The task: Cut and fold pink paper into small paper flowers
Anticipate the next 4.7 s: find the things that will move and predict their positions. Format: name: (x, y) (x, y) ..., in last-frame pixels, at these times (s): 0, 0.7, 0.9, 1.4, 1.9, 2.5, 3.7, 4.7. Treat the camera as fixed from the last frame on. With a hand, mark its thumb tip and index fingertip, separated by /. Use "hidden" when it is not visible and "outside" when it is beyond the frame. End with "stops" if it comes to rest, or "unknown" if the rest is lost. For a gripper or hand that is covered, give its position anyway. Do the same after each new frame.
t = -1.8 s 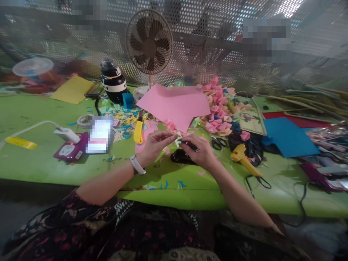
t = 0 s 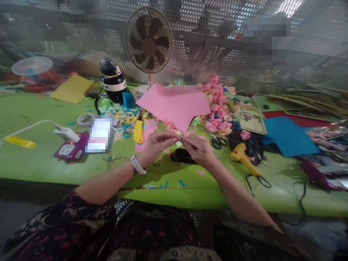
small light green paper piece: (179, 134) (172, 128) (173, 130) (178, 134) stops
left hand: (179, 140)/(177, 138) (172, 131)/(171, 127) (173, 132)/(172, 129) (178, 141)/(180, 138) (179, 143)/(180, 142) (177, 138)/(176, 135) (178, 137)/(177, 138) (177, 136)/(176, 139)
right hand: (182, 142)/(178, 145) (194, 132)/(193, 136) (196, 136)/(199, 142) (182, 141)/(178, 137) (182, 143)/(178, 141) (184, 141)/(177, 139) stops

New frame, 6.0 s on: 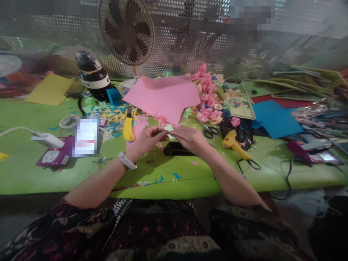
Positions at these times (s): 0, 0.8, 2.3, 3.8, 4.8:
small light green paper piece: (169, 128) (184, 122) (184, 121) hidden hidden
small pink paper flower: (161, 118) (161, 118) (161, 118) (158, 125) (157, 120)
left hand: (169, 133)/(167, 134) (157, 127)/(158, 126) (148, 123)/(151, 119) (158, 125)/(157, 125) (157, 124)/(157, 117)
right hand: (174, 134)/(167, 133) (188, 123)/(184, 123) (190, 123)/(185, 124) (235, 148)/(235, 141) unknown

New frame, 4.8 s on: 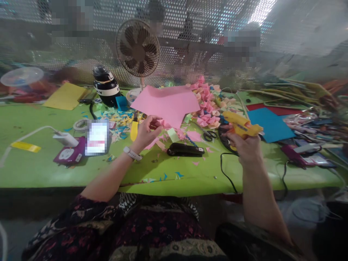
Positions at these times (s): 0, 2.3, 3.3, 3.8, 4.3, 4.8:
yellow hot glue gun: hidden (184, 129) (184, 130) (226, 119) (229, 139) (231, 141)

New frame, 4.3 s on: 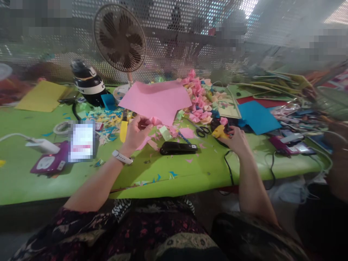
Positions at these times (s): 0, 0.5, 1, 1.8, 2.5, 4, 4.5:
right hand: (217, 138)/(228, 129) (187, 124)/(184, 125) (184, 126)/(182, 128) (184, 122)/(184, 122) (183, 127)/(181, 126) (178, 131)/(176, 131) (182, 130)/(182, 130)

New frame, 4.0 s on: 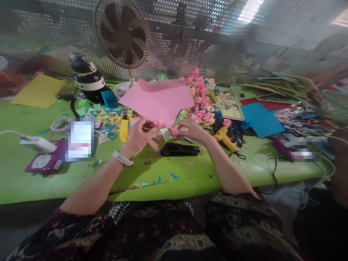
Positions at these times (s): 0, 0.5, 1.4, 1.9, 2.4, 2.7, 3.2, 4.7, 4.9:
small light green paper piece: hidden (179, 131) (171, 127) (166, 133) (166, 133) (166, 133) hidden hidden hidden
small pink paper flower: (159, 125) (159, 125) (162, 122) (166, 125) stops
left hand: (157, 128)/(155, 126) (157, 128)/(155, 126) (158, 128)/(155, 127) (164, 135)/(167, 132) stops
right hand: (180, 132)/(178, 131) (183, 130)/(183, 130) (175, 129)/(175, 126) (170, 134)/(168, 120) (169, 136)/(163, 121) (169, 136)/(163, 123) (169, 136)/(163, 123) (170, 132)/(168, 131) (170, 132)/(167, 131)

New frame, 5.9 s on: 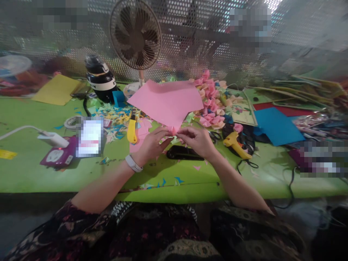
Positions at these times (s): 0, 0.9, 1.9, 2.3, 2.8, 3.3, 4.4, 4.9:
small pink paper flower: (174, 130) (173, 132) (172, 132) (173, 132) (173, 132) (174, 132) (171, 129) (172, 123)
left hand: (172, 138)/(173, 136) (172, 137)/(169, 137) (172, 138)/(169, 138) (172, 138)/(170, 138) (172, 137)/(170, 137) (173, 137)/(169, 136) (169, 133)/(166, 127) (165, 130)/(161, 120)
right hand: (177, 135)/(177, 135) (177, 134)/(176, 135) (177, 134)/(175, 135) (176, 135)/(175, 135) (176, 135)/(175, 131) (179, 134)/(177, 130) (179, 133)/(176, 131) (184, 127)/(180, 126)

